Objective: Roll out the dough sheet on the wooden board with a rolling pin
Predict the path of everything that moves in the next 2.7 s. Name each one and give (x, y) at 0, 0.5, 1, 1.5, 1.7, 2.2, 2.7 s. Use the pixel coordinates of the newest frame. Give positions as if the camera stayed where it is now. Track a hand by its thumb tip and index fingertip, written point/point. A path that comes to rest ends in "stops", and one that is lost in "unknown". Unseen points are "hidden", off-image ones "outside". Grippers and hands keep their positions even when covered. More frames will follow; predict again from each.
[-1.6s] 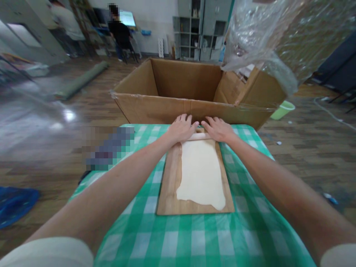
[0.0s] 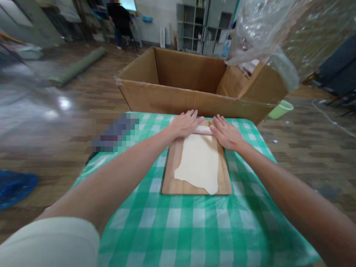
wooden rolling pin: (203, 130) (203, 132) (208, 150) (200, 145) (199, 134) (198, 131) (205, 149)
left hand: (199, 124)/(202, 119) (201, 127)/(199, 119) (204, 163)/(198, 139) (203, 154)/(198, 135) (200, 135)/(198, 126) (196, 128)/(197, 124) (203, 164)/(196, 142)
right hand: (211, 127)/(214, 120) (211, 133)/(211, 125) (213, 173)/(216, 149) (207, 138)/(207, 128) (203, 128)/(205, 121) (201, 124)/(203, 120) (208, 162)/(212, 143)

